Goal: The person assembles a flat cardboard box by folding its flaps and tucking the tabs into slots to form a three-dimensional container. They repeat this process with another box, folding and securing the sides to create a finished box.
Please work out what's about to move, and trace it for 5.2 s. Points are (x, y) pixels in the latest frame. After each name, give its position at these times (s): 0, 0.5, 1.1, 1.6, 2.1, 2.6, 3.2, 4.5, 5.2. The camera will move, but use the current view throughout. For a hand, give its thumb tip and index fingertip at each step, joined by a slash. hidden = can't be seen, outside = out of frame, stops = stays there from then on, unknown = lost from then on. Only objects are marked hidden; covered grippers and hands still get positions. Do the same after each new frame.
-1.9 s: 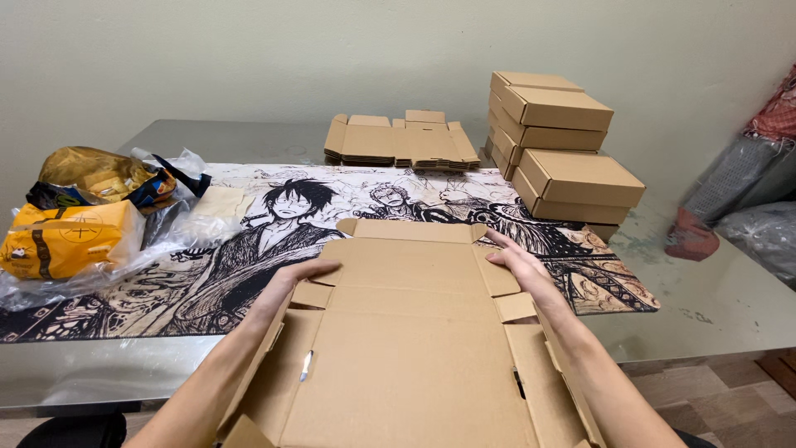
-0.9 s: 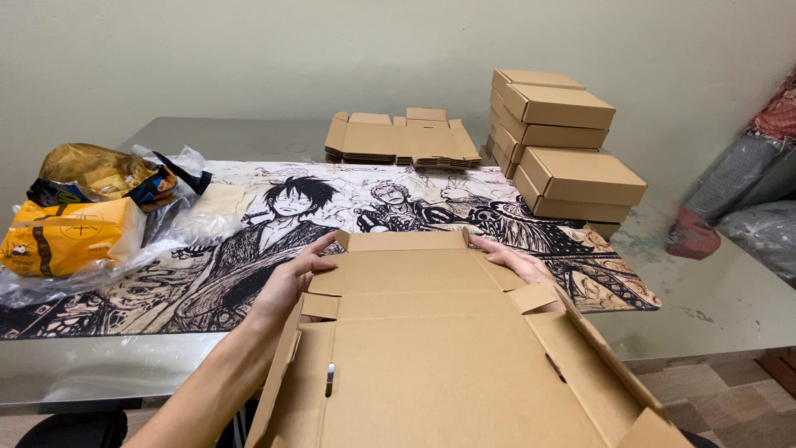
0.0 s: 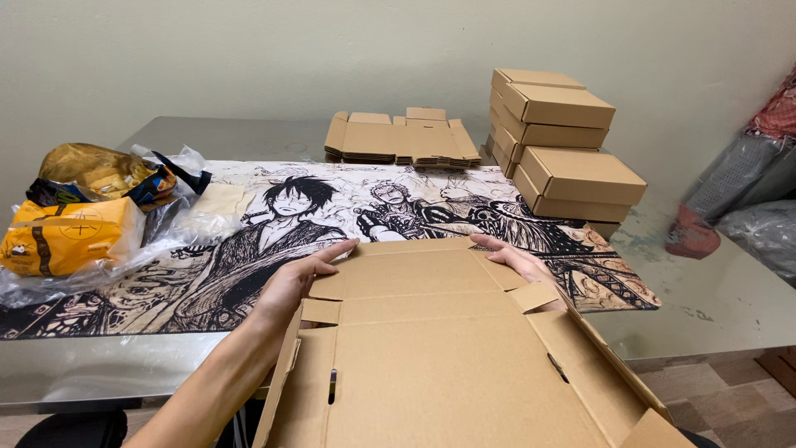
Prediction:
brown cardboard mailer box: (432, 345) (435, 350) (479, 311) (416, 233) (409, 235) (412, 235) (414, 235) (409, 231) (421, 239)
left hand: (331, 276)/(351, 245) (338, 278)/(347, 239) (331, 265)/(329, 242) (332, 268)/(297, 227) (322, 271)/(285, 226) (282, 237)/(281, 231) (314, 259)/(286, 231) (354, 265)/(360, 264) (364, 276)/(365, 228)
right hand: (500, 263)/(482, 240) (498, 259)/(481, 240) (504, 254)/(482, 238) (540, 228)/(501, 233) (505, 242)/(496, 242) (504, 242)/(494, 243) (509, 246)/(498, 248) (498, 244)/(486, 244) (477, 253)/(460, 261)

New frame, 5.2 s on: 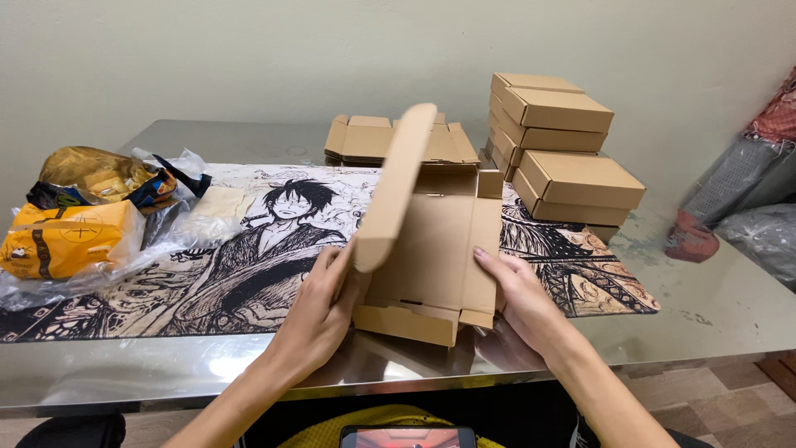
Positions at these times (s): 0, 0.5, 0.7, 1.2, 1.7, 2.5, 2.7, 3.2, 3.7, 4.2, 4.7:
brown cardboard mailer box: (420, 243) (405, 231) (410, 219) (388, 201) (399, 189) (390, 189) (404, 188) (368, 201) (356, 204) (364, 195) (385, 192)
left hand: (363, 280)/(365, 231) (371, 283)/(380, 273) (372, 289)/(381, 277) (357, 273)/(375, 273) (375, 282)/(370, 285) (378, 276)/(387, 268) (380, 272)/(382, 257) (383, 282)/(392, 297) (368, 289)/(376, 295) (374, 282)/(381, 290) (374, 266)/(364, 266)
right hand: (476, 257)/(460, 265) (492, 247)/(506, 223) (505, 244)/(515, 238) (451, 281)/(482, 212) (448, 270)/(460, 229) (447, 265)/(464, 220) (447, 268)/(452, 251) (413, 286)/(416, 268) (383, 314)/(400, 281) (390, 307)/(404, 282) (399, 290)/(408, 289)

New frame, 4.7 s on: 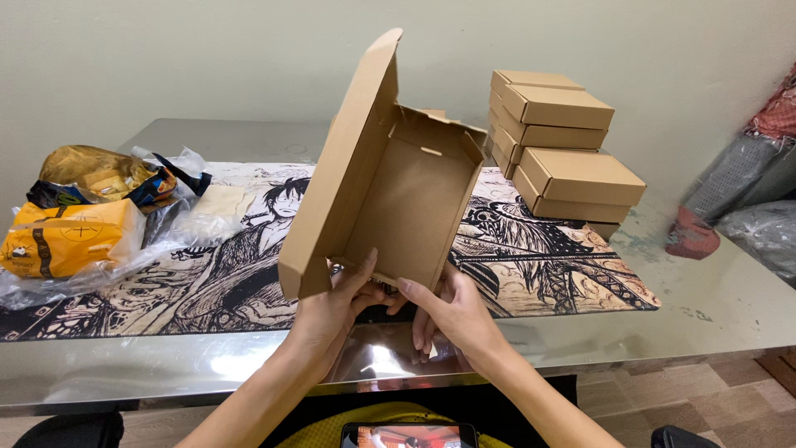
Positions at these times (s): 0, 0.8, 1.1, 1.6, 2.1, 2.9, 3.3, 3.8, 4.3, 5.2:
brown cardboard mailer box: (386, 189) (384, 185) (386, 183) (374, 188) (364, 210) (380, 197) (423, 236) (449, 274) (436, 256) (414, 183)
left hand: (374, 262)/(365, 263) (374, 258)/(363, 251) (384, 267)/(367, 242) (375, 274)/(376, 295) (368, 293)/(366, 305) (361, 247)/(370, 263) (371, 263)/(385, 259) (375, 269)/(388, 260) (368, 255)/(392, 258) (274, 216)/(317, 227)
right hand: (399, 287)/(409, 286) (404, 286)/(405, 289) (408, 282)/(410, 288) (395, 297)/(399, 290) (383, 319)/(390, 325) (449, 280)/(434, 268) (592, 235)/(572, 240) (569, 242)/(535, 268) (562, 247)/(522, 241) (490, 242)/(473, 234)

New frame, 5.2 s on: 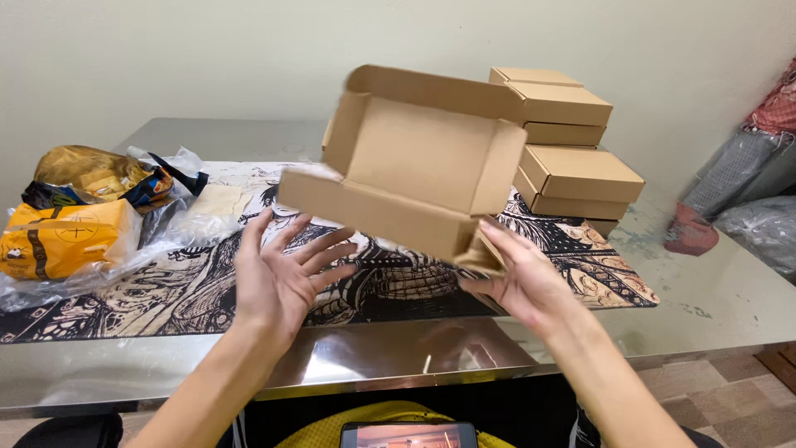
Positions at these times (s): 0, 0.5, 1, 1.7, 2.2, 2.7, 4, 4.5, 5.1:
brown cardboard mailer box: (410, 180) (395, 212) (390, 218) (406, 213) (423, 220) (424, 216) (435, 202) (417, 199) (418, 248)
left hand: (268, 215)/(313, 225) (349, 242)/(361, 250) (319, 227)/(351, 234) (354, 242)/(373, 252) (376, 275)/(387, 277) (392, 297)/(391, 253) (372, 283)/(381, 269) (394, 283)/(359, 257) (416, 352)/(395, 353)
right hand: (487, 239)/(470, 231) (436, 259)/(423, 244) (428, 268)/(423, 241) (447, 258)/(439, 240) (462, 251)/(439, 256) (455, 248)/(442, 246) (488, 229)/(448, 238) (453, 261)/(460, 243) (418, 297)/(411, 279)

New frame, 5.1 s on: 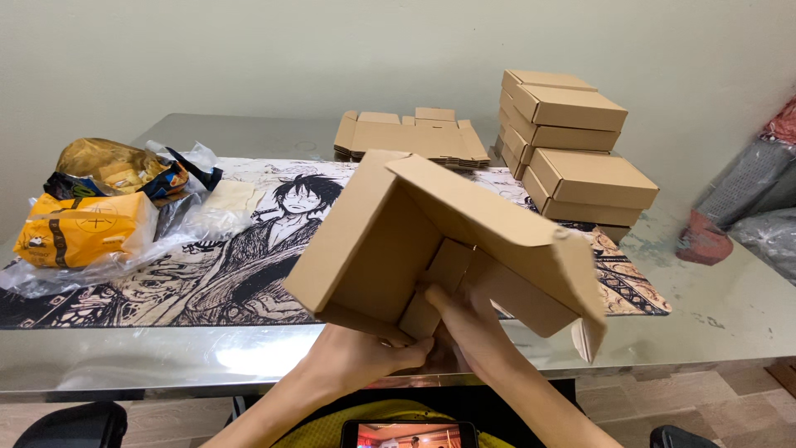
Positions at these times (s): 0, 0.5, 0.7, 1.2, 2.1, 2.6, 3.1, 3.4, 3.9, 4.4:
brown cardboard mailer box: (429, 249) (431, 224) (394, 224) (494, 249) (413, 221) (429, 232) (420, 221) (417, 232) (405, 263) (403, 255)
left hand: (425, 352)/(404, 353) (423, 331)/(418, 333) (422, 315)/(418, 335) (424, 353)/(419, 347) (369, 269)/(332, 210) (362, 264)/(335, 223) (354, 265)/(349, 227) (352, 265)/(344, 238) (352, 253)/(343, 246) (350, 257)/(311, 202)
right hand: (427, 298)/(421, 280) (430, 284)/(442, 278) (439, 275)/(440, 278) (426, 290)/(441, 310) (480, 237)/(470, 234) (513, 225)/(504, 205) (519, 231)/(493, 227) (519, 242)/(499, 246) (505, 243)/(481, 236) (504, 233)/(485, 227)

